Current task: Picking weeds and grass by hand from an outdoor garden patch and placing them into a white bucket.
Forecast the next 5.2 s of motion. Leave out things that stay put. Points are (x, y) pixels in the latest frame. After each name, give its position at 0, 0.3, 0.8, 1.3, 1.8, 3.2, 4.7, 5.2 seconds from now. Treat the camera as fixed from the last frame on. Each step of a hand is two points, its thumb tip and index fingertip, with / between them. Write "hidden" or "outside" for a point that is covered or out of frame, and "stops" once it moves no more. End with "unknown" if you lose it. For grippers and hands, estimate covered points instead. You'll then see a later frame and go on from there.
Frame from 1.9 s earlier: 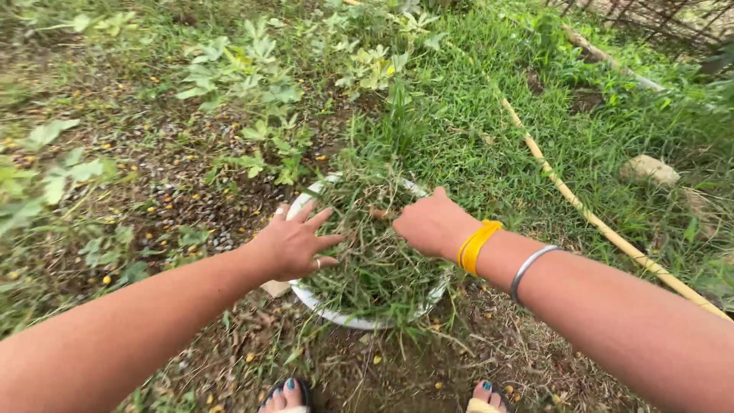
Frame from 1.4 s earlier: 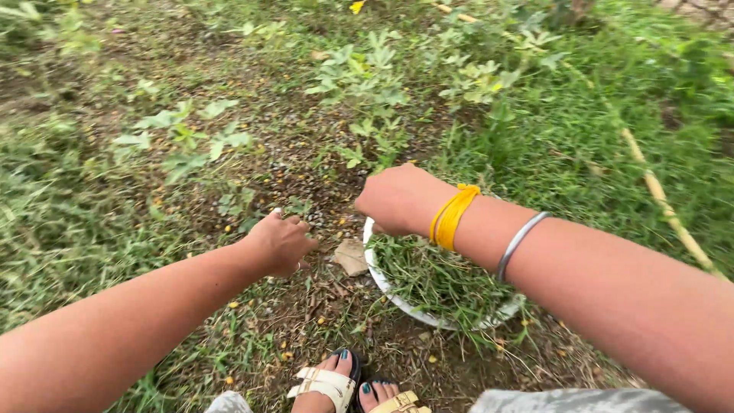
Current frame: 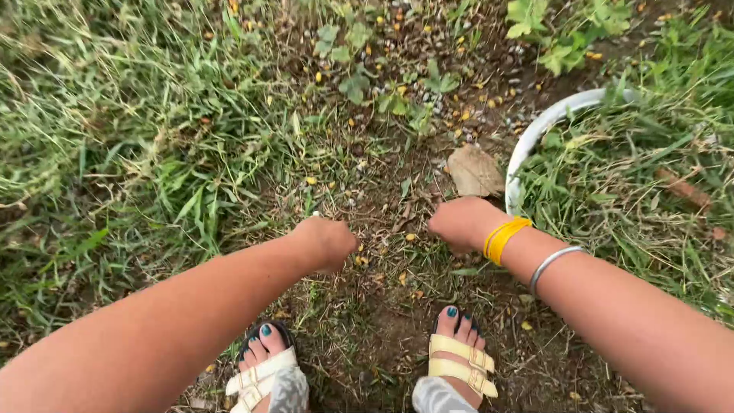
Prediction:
bunch of pulled weeds and grass: hidden hidden hidden (426, 181) (467, 203) (402, 214) (408, 220) (406, 224)
left hand: (327, 263)/(332, 255) (332, 259)/(326, 246) (361, 245)/(360, 237) (415, 213)/(419, 192) (385, 214)/(379, 210) (380, 175)/(368, 172) (398, 235)/(396, 233) (384, 256)/(384, 252)
right hand: (462, 244)/(458, 236) (447, 241)/(439, 241) (455, 231)/(448, 224) (427, 168)/(416, 177) (450, 201)/(451, 219) (386, 220)/(377, 220) (396, 191)/(383, 213) (395, 216)/(402, 219)

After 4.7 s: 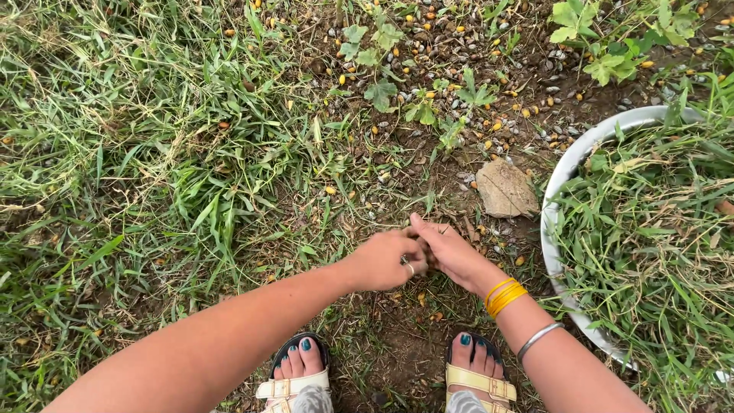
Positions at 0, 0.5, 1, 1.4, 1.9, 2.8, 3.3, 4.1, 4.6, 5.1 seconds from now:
bunch of pulled weeds and grass: (428, 249) (425, 252) (417, 246) (427, 245) (430, 244) (424, 243) (423, 243) (427, 225) stops
left hand: (417, 265)/(415, 261) (402, 289)/(402, 283) (403, 240)/(398, 235) (408, 263)/(413, 252) (354, 247)/(353, 241) (333, 224)/(327, 220) (338, 227)/(327, 225) (380, 226)/(378, 225) (378, 225)/(379, 214) (326, 250)/(330, 243)
right hand: (415, 219)/(401, 241) (414, 243)/(422, 245) (419, 213)/(413, 256) (425, 223)/(415, 233) (425, 234)/(418, 236) (425, 220)/(422, 232) (415, 223)/(421, 236) (432, 211)/(421, 210) (424, 211)/(420, 223) (428, 207)/(425, 223)

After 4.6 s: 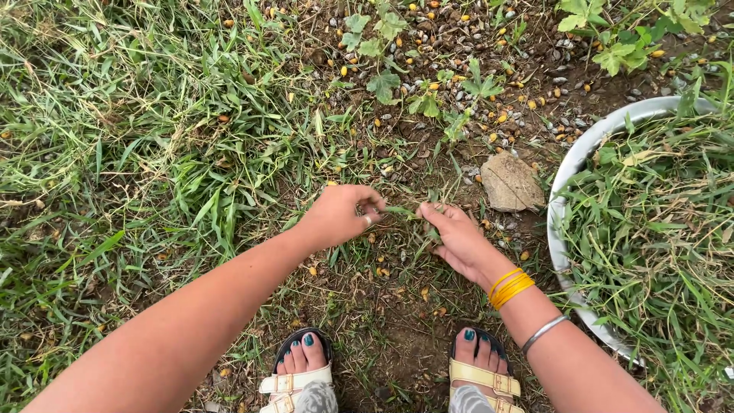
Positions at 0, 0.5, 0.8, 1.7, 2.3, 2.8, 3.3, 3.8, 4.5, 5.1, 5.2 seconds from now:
bunch of pulled weeds and grass: (424, 223) (423, 218) (422, 212) (424, 226) (416, 216) (455, 208) (434, 227) (426, 250) (427, 210) (434, 225) (434, 229)
left hand: (378, 221)/(380, 210) (328, 246)/(332, 239) (410, 215)/(411, 209) (308, 220)/(311, 218) (395, 196)/(388, 193) (353, 206)/(356, 202) (362, 250)/(367, 240) (343, 235)/(331, 231) (331, 249)/(351, 250) (417, 224)/(413, 218) (423, 226)/(419, 219)
right hand: (425, 206)/(421, 218) (429, 202)/(427, 218) (433, 195)/(410, 204) (428, 206)/(420, 218) (431, 194)/(412, 213) (466, 184)/(455, 193) (424, 258)/(427, 224) (434, 270)/(423, 250) (421, 227)/(424, 219) (438, 207)/(433, 199) (436, 206)/(431, 204)

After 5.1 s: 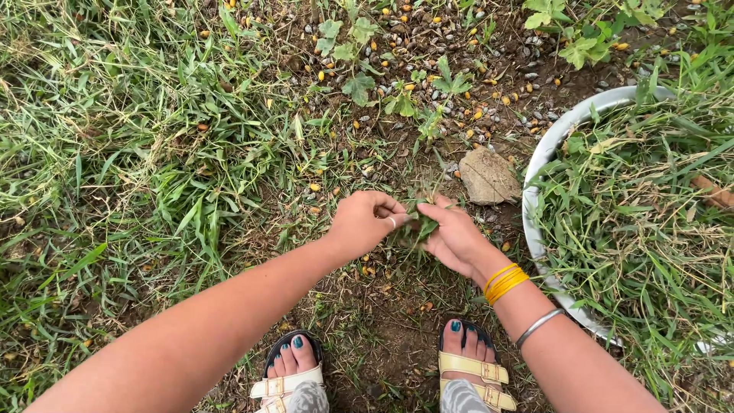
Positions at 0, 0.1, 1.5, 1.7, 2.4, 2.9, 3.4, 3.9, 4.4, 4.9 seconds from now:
left hand: (404, 222)/(399, 216) (409, 224)/(405, 217) (357, 232)/(369, 214) (340, 233)/(348, 216) (316, 263)/(330, 252) (347, 275)/(338, 268) (345, 279)/(338, 273) (337, 208)/(338, 196) (295, 220)/(297, 194) (327, 218)/(330, 212)
right hand: (423, 204)/(419, 197) (422, 203)/(417, 201) (559, 214)/(577, 142) (581, 228)/(598, 144) (440, 263)/(437, 251) (439, 255)/(444, 245) (417, 253)/(421, 245) (413, 250)/(412, 242) (407, 222)/(409, 213) (390, 222)/(382, 211)

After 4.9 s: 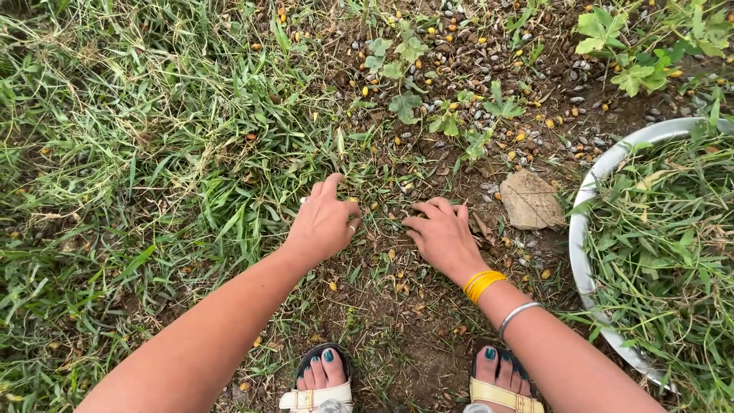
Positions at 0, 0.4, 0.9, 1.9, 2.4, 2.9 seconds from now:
left hand: (354, 225)/(356, 219) (378, 221)/(389, 181) (385, 227)/(385, 183) (432, 227)/(425, 192) (346, 199)/(338, 185) (419, 243)/(415, 224)
right hand: (414, 232)/(406, 221) (402, 233)/(403, 210) (405, 227)/(408, 220) (423, 205)/(413, 203) (419, 209)/(409, 215) (422, 197)/(411, 201)

